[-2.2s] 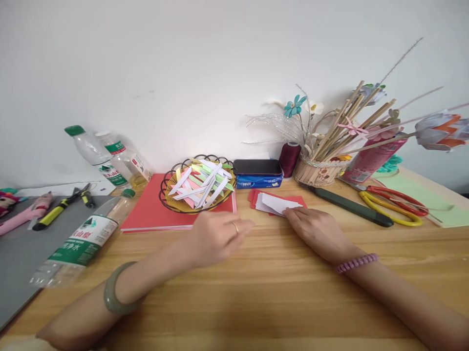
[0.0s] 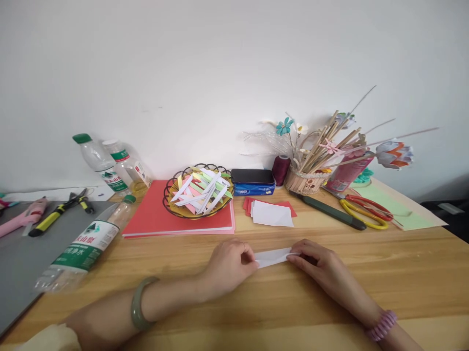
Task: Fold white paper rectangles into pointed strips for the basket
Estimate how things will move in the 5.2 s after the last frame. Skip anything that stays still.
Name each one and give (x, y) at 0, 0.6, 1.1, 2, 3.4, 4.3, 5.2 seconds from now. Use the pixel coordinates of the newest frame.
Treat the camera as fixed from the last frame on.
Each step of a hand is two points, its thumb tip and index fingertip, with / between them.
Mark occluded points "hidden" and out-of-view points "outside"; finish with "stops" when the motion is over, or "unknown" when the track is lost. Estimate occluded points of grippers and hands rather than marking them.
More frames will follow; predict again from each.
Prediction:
white paper rectangle: (273, 257) (274, 257) (275, 257) (274, 256) (292, 286) (280, 255) (283, 256)
left hand: (254, 264)/(254, 265) (253, 258)/(252, 264) (252, 258)/(255, 257) (252, 254)/(259, 258) (274, 313)/(284, 307) (266, 261)/(262, 259) (260, 255)/(258, 253)
right hand: (290, 254)/(290, 264) (292, 251)/(298, 261) (292, 253)/(295, 262) (288, 251)/(299, 259) (299, 262)/(306, 267) (295, 248)/(299, 254) (301, 254)/(306, 263)

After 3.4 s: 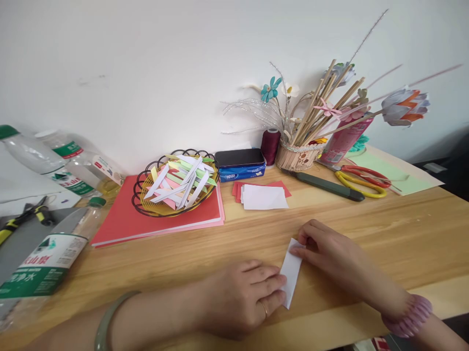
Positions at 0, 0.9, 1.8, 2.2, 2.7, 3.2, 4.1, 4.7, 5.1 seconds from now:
white paper rectangle: (291, 272) (275, 243) (278, 244) (280, 250) (286, 257) (288, 259) (288, 259) (289, 258) (276, 244)
left hand: (272, 308)/(284, 296) (260, 252)/(255, 249) (252, 246)/(250, 243) (259, 247)/(255, 252) (255, 254)/(260, 258) (258, 259)/(257, 259) (266, 255)/(261, 261) (261, 252)/(261, 264) (251, 250)/(259, 256)
right hand: (296, 244)/(304, 248) (292, 234)/(297, 239) (299, 240)/(305, 247) (301, 246)/(309, 254) (310, 250)/(321, 265) (315, 254)/(323, 265) (315, 251)/(321, 262) (314, 251)/(321, 262) (297, 229)/(300, 239)

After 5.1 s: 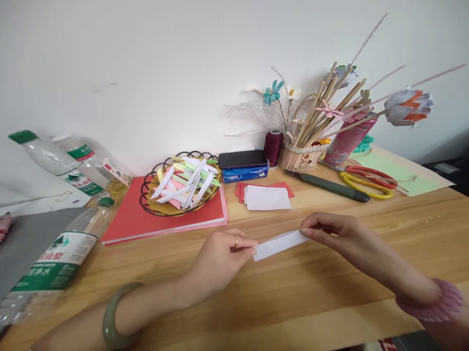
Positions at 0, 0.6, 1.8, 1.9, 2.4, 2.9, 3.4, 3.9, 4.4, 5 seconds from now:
white paper rectangle: (279, 244) (266, 243) (262, 244) stops
left hand: (254, 249)/(262, 256) (250, 257)/(263, 256) (255, 248)/(268, 241) (253, 248)/(267, 241) (253, 250)/(268, 242) (242, 273)/(260, 267) (253, 269)/(261, 257) (246, 272)/(246, 273) (244, 273)/(248, 274) (243, 276)/(244, 278)
right hand: (300, 229)/(304, 239) (275, 221)/(274, 226) (273, 213)/(276, 217) (279, 210)/(276, 213) (284, 262)/(265, 235) (285, 271)/(264, 238) (284, 273)/(264, 240) (285, 262)/(265, 239) (279, 294)/(259, 248) (297, 242)/(279, 225)

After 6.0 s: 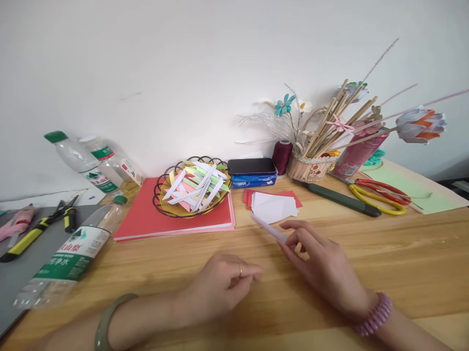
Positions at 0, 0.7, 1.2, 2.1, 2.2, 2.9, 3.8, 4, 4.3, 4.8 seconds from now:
white paper rectangle: (271, 230) (272, 239) (270, 233) (263, 252) (264, 250) (264, 243) (261, 241) stops
left hand: (251, 276)/(268, 278) (262, 265)/(266, 250) (263, 265)/(265, 245) (244, 255)/(249, 255) (249, 256)/(255, 251) (244, 260)/(249, 255) (243, 268)/(245, 266) (243, 268)/(247, 262) (245, 268)/(251, 258) (246, 270)/(249, 262)
right hand: (285, 242)/(288, 248) (271, 271)/(250, 260) (273, 270)/(249, 250) (268, 267)/(260, 266) (265, 266)/(264, 269) (263, 263)/(263, 269) (261, 257)/(265, 269) (262, 256)/(263, 266) stops

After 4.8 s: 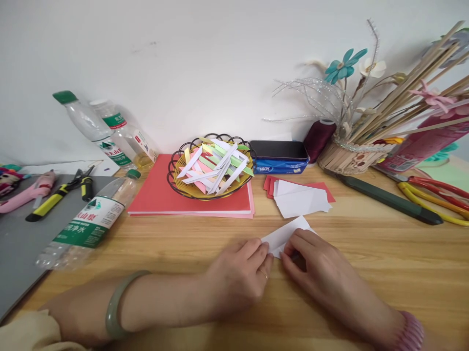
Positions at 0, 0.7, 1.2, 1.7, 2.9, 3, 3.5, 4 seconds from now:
white paper rectangle: (285, 237) (293, 241) (287, 262) (297, 289) stops
left hand: (269, 266)/(271, 257) (267, 261)/(263, 260) (267, 260)/(267, 252) (273, 250)/(268, 252) (272, 247)/(264, 247) stops
right hand: (289, 251)/(290, 261) (312, 281)/(284, 264) (299, 323)/(269, 293) (304, 282)/(294, 280) (294, 253)/(288, 254) (294, 256)/(286, 255) (299, 267)/(281, 259) (302, 268)/(283, 265)

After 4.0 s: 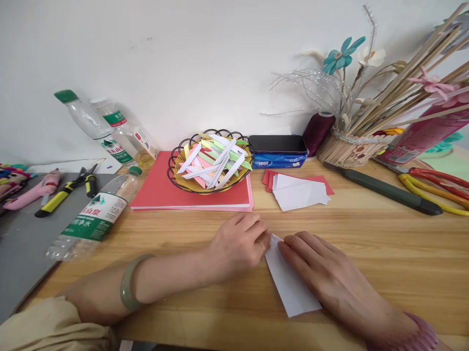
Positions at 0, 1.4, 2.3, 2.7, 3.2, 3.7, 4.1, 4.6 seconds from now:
white paper rectangle: (291, 278) (291, 276) (288, 242) (285, 242) (286, 242) (290, 242) (288, 227) (295, 244)
left hand: (272, 238)/(264, 240) (271, 240)/(277, 240) (272, 270)/(265, 274) (272, 271)/(268, 272) (277, 270)/(272, 271) (273, 271)/(273, 267) (269, 250)/(273, 244) (272, 250)/(270, 247)
right hand: (299, 257)/(281, 255) (320, 289)/(303, 290) (296, 259)/(296, 271) (297, 255)/(301, 269) (296, 257)/(294, 262) (331, 294)/(297, 268) (319, 316)/(280, 287) (303, 282)/(288, 260)

